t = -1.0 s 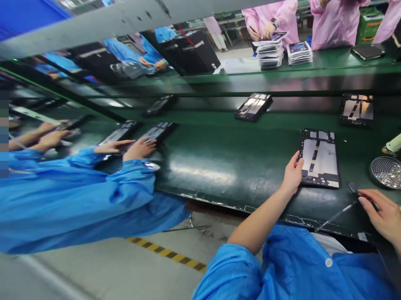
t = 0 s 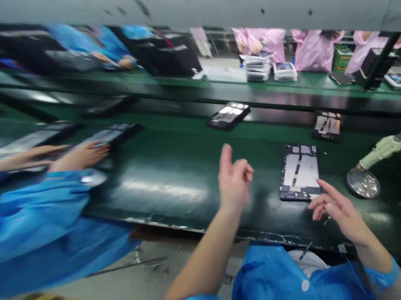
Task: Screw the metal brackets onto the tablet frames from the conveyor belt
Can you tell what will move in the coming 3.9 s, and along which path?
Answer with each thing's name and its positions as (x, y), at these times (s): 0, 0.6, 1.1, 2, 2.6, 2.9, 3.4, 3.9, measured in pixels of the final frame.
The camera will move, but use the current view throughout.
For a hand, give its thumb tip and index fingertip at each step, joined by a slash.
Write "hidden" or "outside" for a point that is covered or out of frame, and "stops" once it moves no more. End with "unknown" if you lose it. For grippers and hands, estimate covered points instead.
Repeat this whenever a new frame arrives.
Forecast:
small bracket with black ribbon cable: (327, 219) (327, 219) (327, 219) (334, 199) (310, 179) (317, 182) (310, 192) (311, 193)
left hand: (244, 157)/(226, 144) (267, 173)/(269, 170) (288, 203)/(291, 189) (305, 195)/(309, 188) (316, 181)/(313, 178) (316, 182)/(312, 180) (309, 197)/(309, 195) (306, 200)/(307, 198)
right hand: (325, 202)/(314, 181) (368, 200)/(359, 197) (318, 201)/(315, 187) (341, 202)/(340, 193) (332, 195)/(330, 193) (318, 183)/(317, 192) (310, 195)/(311, 197) (320, 197)/(320, 198)

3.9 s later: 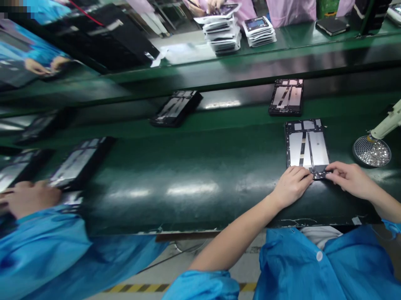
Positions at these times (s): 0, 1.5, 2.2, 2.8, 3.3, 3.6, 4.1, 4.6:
black tablet frame with silver interior: (307, 149) (325, 132) stops
pale green electric screwdriver: (389, 120) (385, 119) (341, 116) (342, 115) (387, 122) (386, 122) (385, 122) (325, 116)
small bracket with black ribbon cable: (316, 173) (335, 155) stops
left hand: (312, 180)/(313, 177) (327, 163)/(330, 160) (329, 160)/(332, 157) (328, 161)/(332, 157) (327, 161)/(331, 158) (327, 161)/(331, 158) (327, 161)/(331, 158) (332, 166)/(332, 154)
right hand: (327, 175)/(326, 175) (373, 127)/(379, 124) (351, 131)/(357, 126) (337, 135)/(344, 129) (388, 122)/(394, 121) (383, 123)/(388, 122) (384, 123)/(391, 122) (337, 132)/(343, 127)

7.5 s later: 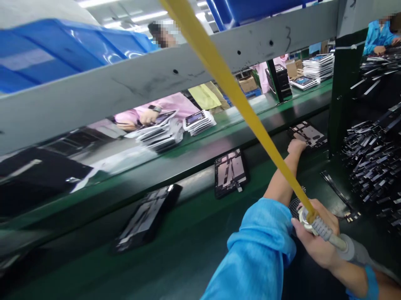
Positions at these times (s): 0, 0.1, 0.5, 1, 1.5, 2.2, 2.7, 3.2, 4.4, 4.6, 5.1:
black tablet frame with silver interior: (308, 134) (307, 137) (289, 143) (242, 264) outside outside outside outside outside outside outside
pale green electric screwdriver: (308, 218) (308, 218) (316, 211) (327, 193) (313, 191) (312, 195) (312, 195) (309, 199) stops
small bracket with black ribbon cable: hidden hidden hidden (259, 235) (271, 250) (269, 296) outside outside outside outside (276, 292)
left hand: (306, 140)/(299, 142) (304, 139)/(299, 140) (281, 141)/(278, 142) (237, 245)/(236, 232) (276, 275)/(275, 259) outside/(276, 298) outside outside outside outside (277, 295)/(283, 285)
right hand: (297, 221)/(299, 210) (297, 220)/(299, 211) (302, 212)/(303, 204) (305, 199)/(311, 188) (293, 196)/(299, 189) (293, 200)/(297, 193) (292, 201)/(297, 195) (291, 205)/(296, 199) stops

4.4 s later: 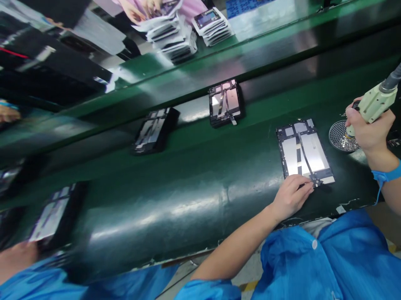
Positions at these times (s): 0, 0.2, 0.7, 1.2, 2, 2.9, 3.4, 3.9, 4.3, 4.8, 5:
black tablet frame with silver interior: (305, 153) (304, 153) (304, 149) (304, 134) (307, 131) (305, 130) (306, 131) stops
pale green electric screwdriver: (375, 104) (374, 105) (376, 104) (369, 108) (347, 127) (327, 137) (368, 110) (369, 111) (350, 126) (319, 134) (319, 134)
small bracket with black ribbon cable: (314, 179) (314, 180) (315, 173) (311, 155) stops
left hand: (311, 190)/(314, 187) (312, 189)/(315, 186) (307, 180)/(312, 176) (308, 165)/(312, 162) (311, 161)/(313, 158) (311, 162)/(314, 158) (310, 161)/(312, 158) (310, 161)/(312, 158) (313, 163)/(313, 155) stops
right hand: (346, 111)/(351, 106) (346, 111)/(351, 107) (346, 111)/(351, 108) (340, 113)/(346, 111) (330, 120)/(335, 116) (303, 147)/(308, 137) (354, 106)/(361, 102) (352, 108)/(362, 102) (347, 111)/(357, 105) (298, 142)/(303, 133) (297, 143)/(303, 133)

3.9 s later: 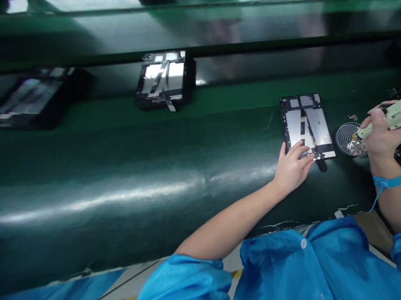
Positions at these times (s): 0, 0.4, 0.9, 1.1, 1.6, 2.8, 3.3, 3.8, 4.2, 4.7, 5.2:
black tablet frame with silver interior: (307, 127) (305, 128) (301, 129) (301, 129) (303, 127) (245, 69) stops
pale green electric screwdriver: (387, 119) (373, 132) (345, 136) (345, 136) (345, 141) (384, 122) (380, 119) (389, 114) (389, 115) (391, 112) (388, 116)
left hand: (311, 161)/(313, 158) (314, 163)/(315, 154) (315, 164)/(316, 154) (315, 164)/(317, 155) (313, 163)/(315, 156) (282, 113)/(282, 113) (283, 113)/(283, 111) (285, 112)/(286, 112) (290, 118)/(290, 111) (293, 115)/(290, 109) (293, 119)/(290, 112)
right hand: (370, 113)/(380, 109) (376, 115)/(387, 110) (318, 140)/(324, 131) (316, 142)/(323, 131) (312, 148)/(317, 140) (360, 125)/(362, 118) (355, 126)/(351, 125) (359, 124)/(356, 120) (359, 123)/(356, 120) (356, 125)/(352, 123) (355, 126)/(350, 126)

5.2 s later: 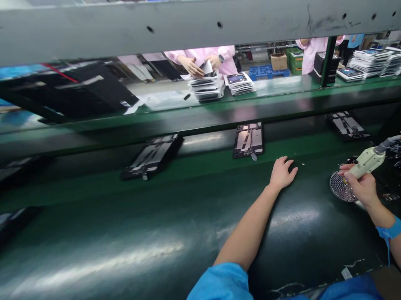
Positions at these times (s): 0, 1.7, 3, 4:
black tablet frame with silver interior: (348, 126) (319, 128) (307, 201) (308, 199)
pale green electric screwdriver: (366, 163) (358, 158) (354, 152) (354, 152)
small bracket with black ribbon cable: hidden hidden (321, 217) (316, 224)
left hand: (295, 167)/(292, 161) (308, 129)/(305, 126) (290, 245)/(292, 220) (320, 236)/(320, 225)
right hand: (343, 172)/(341, 170) (345, 166)/(347, 164) (329, 238)/(329, 221) (334, 233)/(331, 218)

